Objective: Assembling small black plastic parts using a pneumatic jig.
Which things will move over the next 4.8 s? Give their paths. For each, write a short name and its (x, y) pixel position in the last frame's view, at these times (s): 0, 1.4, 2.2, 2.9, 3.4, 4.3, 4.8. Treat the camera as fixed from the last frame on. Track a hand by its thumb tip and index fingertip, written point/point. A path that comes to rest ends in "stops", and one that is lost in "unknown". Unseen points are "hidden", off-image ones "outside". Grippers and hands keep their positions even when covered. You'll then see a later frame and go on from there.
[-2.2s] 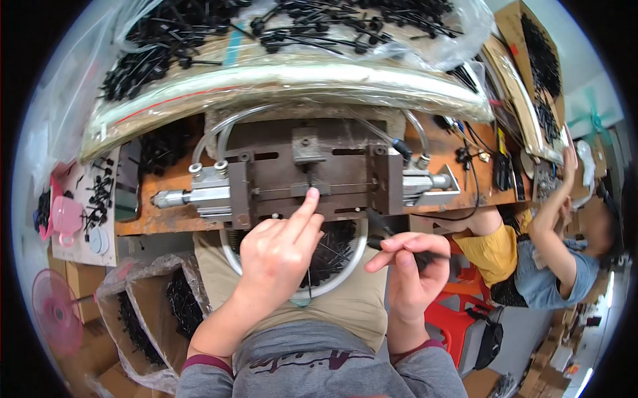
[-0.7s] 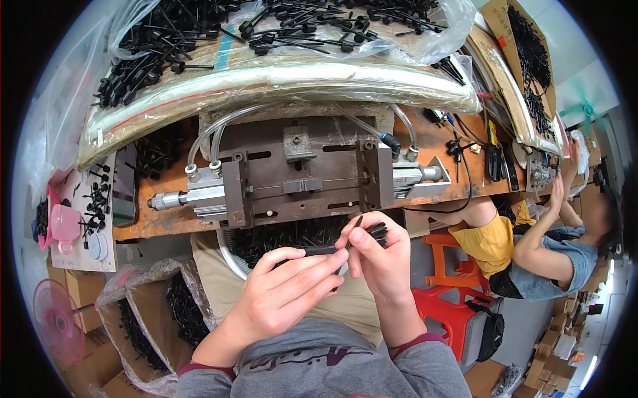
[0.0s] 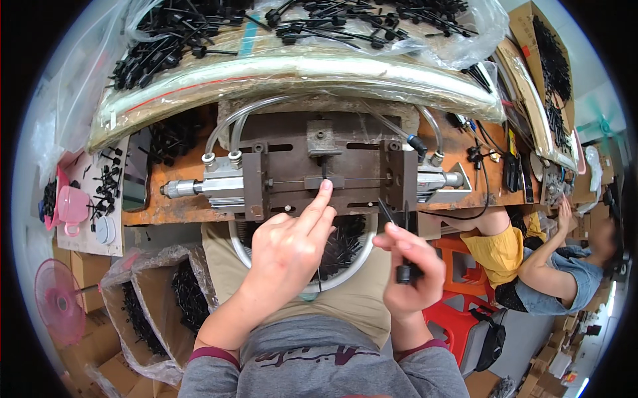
black plastic stem with knob: hidden hidden (337, 274) (205, 292) hidden hidden hidden
left hand: (323, 233)/(325, 215) (324, 230)/(328, 218) (334, 277)/(349, 279) (214, 303)/(205, 294) (177, 290)/(167, 285) (330, 286)/(317, 252) (303, 283)/(282, 260)
right hand: (390, 252)/(398, 244) (342, 266)/(354, 257) (358, 241)/(341, 234) unknown

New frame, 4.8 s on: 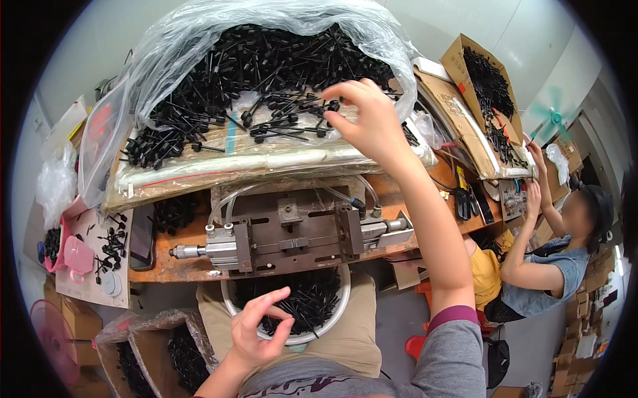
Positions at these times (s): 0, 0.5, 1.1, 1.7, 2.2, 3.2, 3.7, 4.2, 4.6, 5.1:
bunch of black plastic stems: hidden (266, 130) (303, 89) (363, 49) (288, 132) (341, 99) (381, 75) (349, 228) (380, 242) (351, 276)
black plastic stem with knob: hidden hidden hidden hidden hidden hidden hidden (302, 282) (295, 246) (294, 242)
left hand: (287, 319)/(268, 293) (288, 324)/(268, 299) (303, 336)/(283, 307) (303, 335)/(289, 309) (299, 330)/(288, 310) (308, 328)/(295, 304) (306, 311)/(288, 280) (306, 312)/(304, 286) (301, 286)/(300, 272) (299, 281)/(299, 267)
right hand: (329, 115)/(326, 97) (283, 136)/(272, 124) (297, 105)/(295, 92) (342, 50)/(345, 48) (304, 136)/(289, 124) (331, 86)/(329, 94) (374, 64)/(360, 72) (349, 217)/(334, 228) (363, 241)/(354, 235) (344, 271)/(344, 252)

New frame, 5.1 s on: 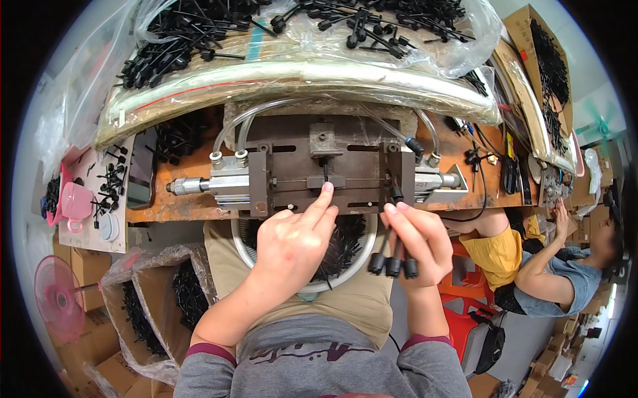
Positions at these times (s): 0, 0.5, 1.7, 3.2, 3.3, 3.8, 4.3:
bunch of black plastic stems: (395, 239) (383, 235) (396, 229) hidden hidden hidden hidden
black plastic stem with knob: (326, 181) (326, 203) hidden hidden hidden hidden hidden
black plastic stem with knob: hidden hidden hidden (412, 230) (412, 237) (379, 236) (325, 213)
left hand: (325, 230)/(328, 213) (333, 259)/(339, 238) (334, 259)/(337, 237) (325, 234)/(327, 217) (325, 232)/(326, 217) (344, 278)/(352, 260) (326, 268)/(332, 242)
right hand: (385, 229)/(393, 207) (375, 224)/(379, 198) (385, 221)/(386, 205) (403, 234)/(406, 217) (399, 236)/(405, 221) (377, 236)/(376, 228) (442, 303)/(434, 305)

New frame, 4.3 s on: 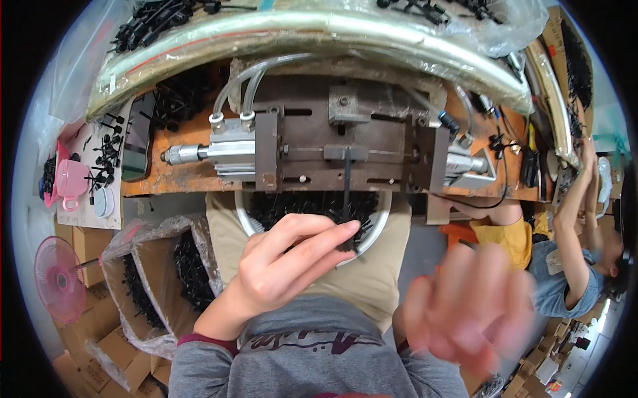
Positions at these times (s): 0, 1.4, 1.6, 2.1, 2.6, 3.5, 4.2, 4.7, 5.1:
black plastic stem with knob: (347, 189) (350, 151) (352, 149) (352, 147) hidden hidden hidden hidden hidden
bunch of black plastic stems: hidden hidden hidden hidden (410, 11) outside outside outside outside
left hand: (343, 252)/(354, 225) (342, 210)/(346, 193) (345, 209)/(349, 191) (345, 209)/(348, 194) (346, 282)/(360, 247) (353, 296)/(371, 265) (357, 289)/(378, 267) (358, 295)/(385, 272) (357, 282)/(382, 261)
right hand: (487, 322)/(479, 323) (510, 303)/(501, 289) (483, 269)/(469, 257) (455, 18)/outside (418, 23)/outside outside (395, 0)/outside outside outside

